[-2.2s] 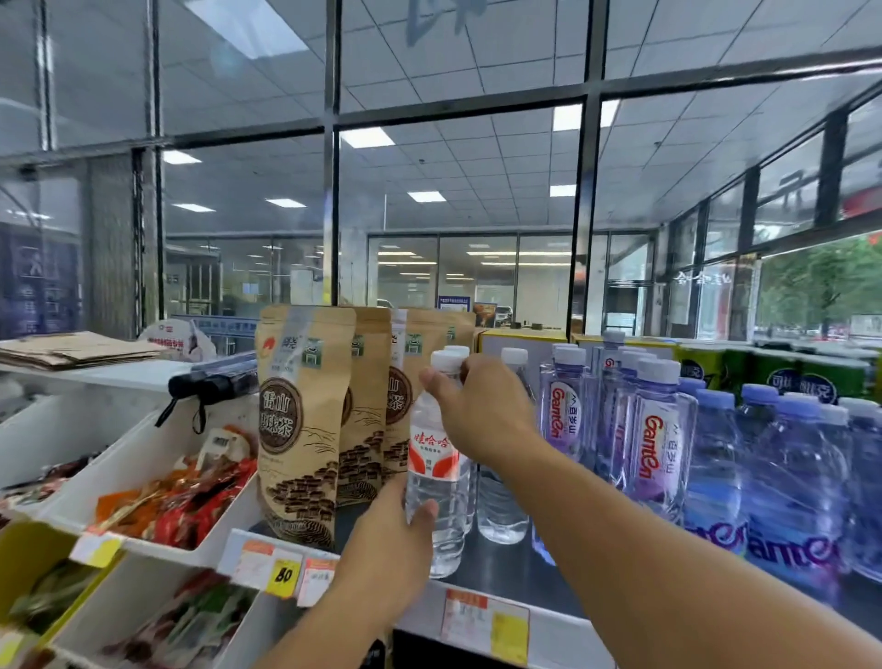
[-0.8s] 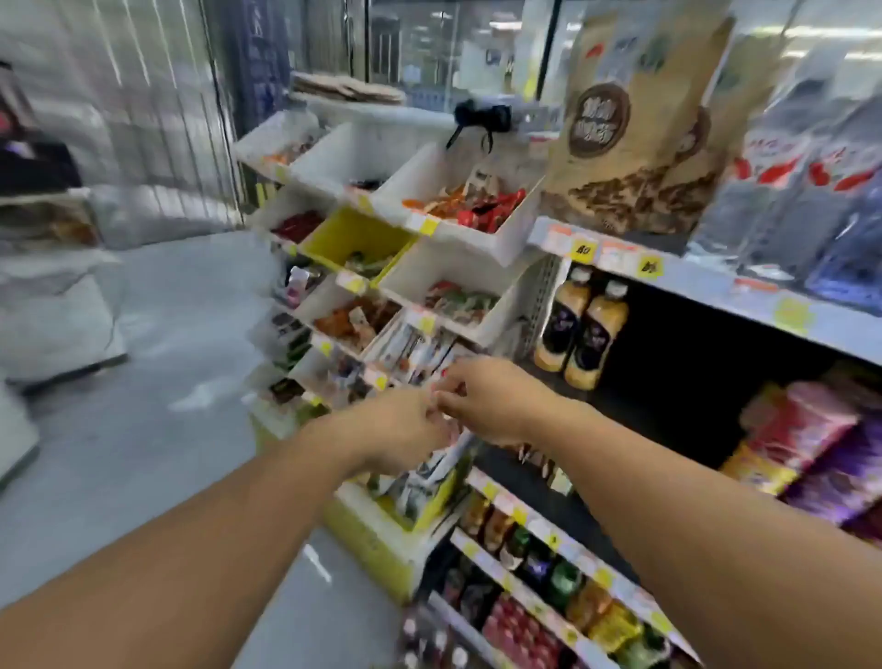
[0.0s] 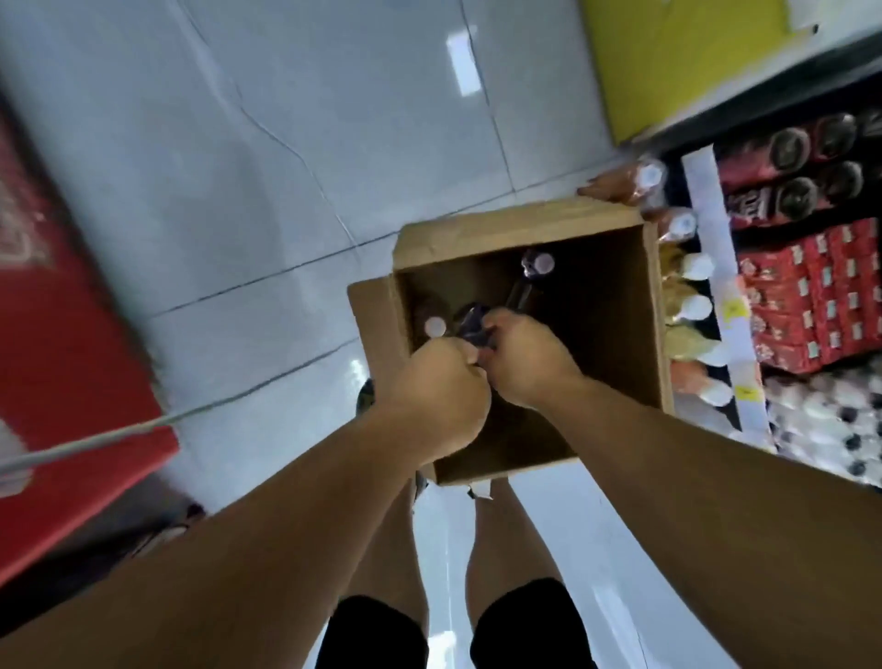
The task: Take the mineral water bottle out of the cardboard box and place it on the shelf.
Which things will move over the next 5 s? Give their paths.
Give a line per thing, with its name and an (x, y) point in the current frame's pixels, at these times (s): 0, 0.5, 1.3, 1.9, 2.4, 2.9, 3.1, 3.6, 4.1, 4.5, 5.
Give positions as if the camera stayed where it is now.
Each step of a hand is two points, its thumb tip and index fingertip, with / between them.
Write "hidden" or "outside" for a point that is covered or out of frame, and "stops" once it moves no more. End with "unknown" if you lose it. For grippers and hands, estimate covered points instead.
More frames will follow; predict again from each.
clear Wahaha water bottle with red label: (433, 326) (498, 311) hidden hidden hidden hidden hidden hidden hidden hidden hidden
left hand: (471, 368)/(477, 364) (464, 328)/(459, 315) unknown
right hand: (474, 353)/(475, 340) (434, 329)/(430, 324) unknown

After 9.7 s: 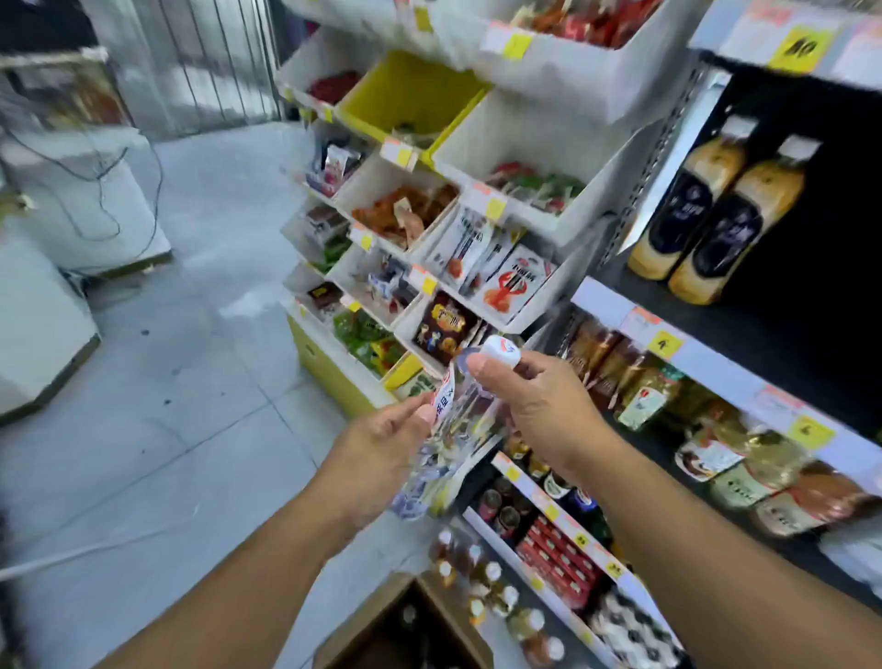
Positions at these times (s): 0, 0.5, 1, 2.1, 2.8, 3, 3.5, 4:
tall Ganten water bottle: (448, 430) hidden hidden hidden outside outside outside hidden

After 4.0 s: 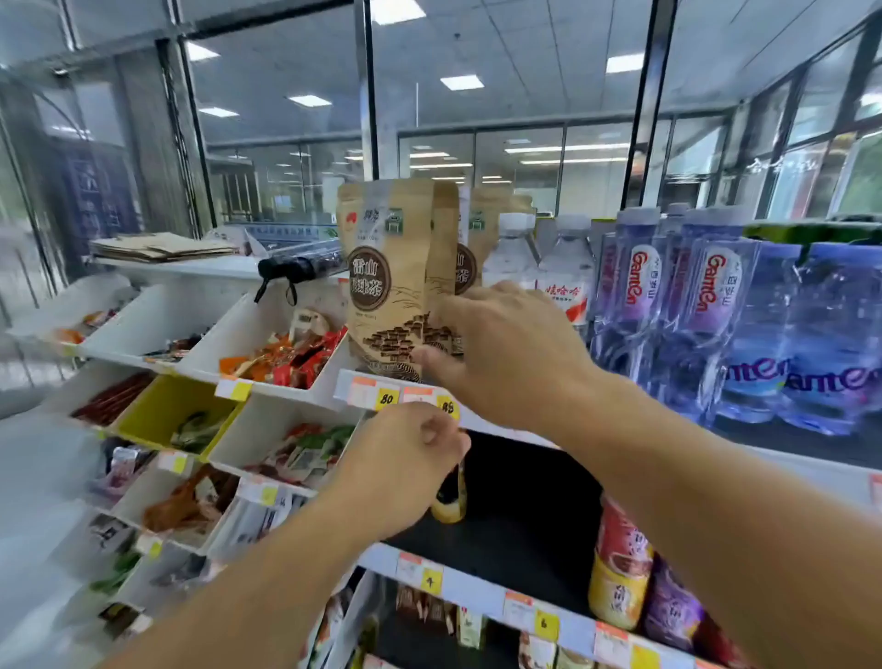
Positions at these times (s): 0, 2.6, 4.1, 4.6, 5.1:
small Ganten water bottle: hidden outside outside (714, 458) outside
left hand: (470, 434)/(461, 450) outside (29, 592)/(237, 567) (542, 379)/(668, 420) (704, 309)/(761, 331)
right hand: (410, 342)/(431, 321) outside (123, 257)/(125, 277) (646, 142)/(549, 254) (854, 171)/(831, 235)

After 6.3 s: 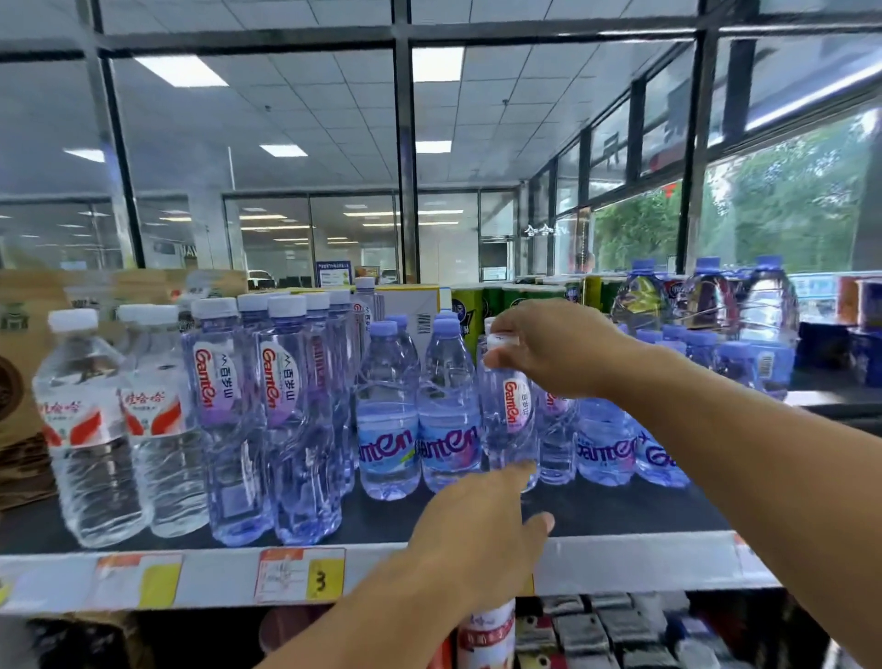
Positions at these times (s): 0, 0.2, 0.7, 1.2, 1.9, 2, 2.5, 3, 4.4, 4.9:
left hand: (553, 503)/(533, 440) (550, 500)/(529, 438) (548, 496)/(520, 428) (508, 492)/(482, 420) outside/(31, 561) outside unknown
right hand: (480, 351)/(489, 331) (482, 351)/(497, 342) (494, 342)/(513, 352) (492, 340)/(506, 339) (29, 463)/(68, 447) outside outside unknown

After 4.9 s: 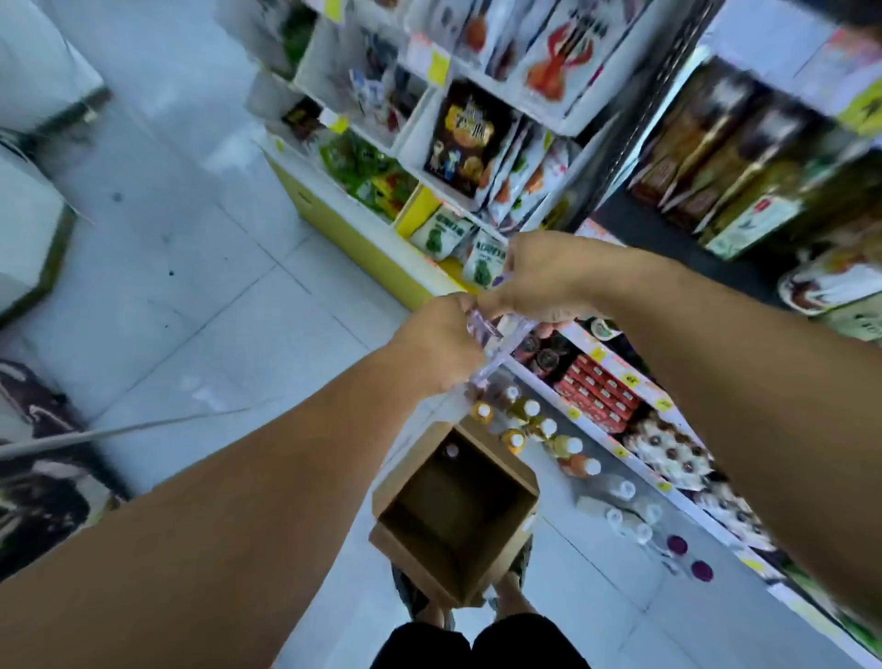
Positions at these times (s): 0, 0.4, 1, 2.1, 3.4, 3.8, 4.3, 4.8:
small Ganten water bottle: (496, 334) outside hidden hidden hidden hidden hidden hidden
left hand: (476, 347)/(486, 323) outside unknown

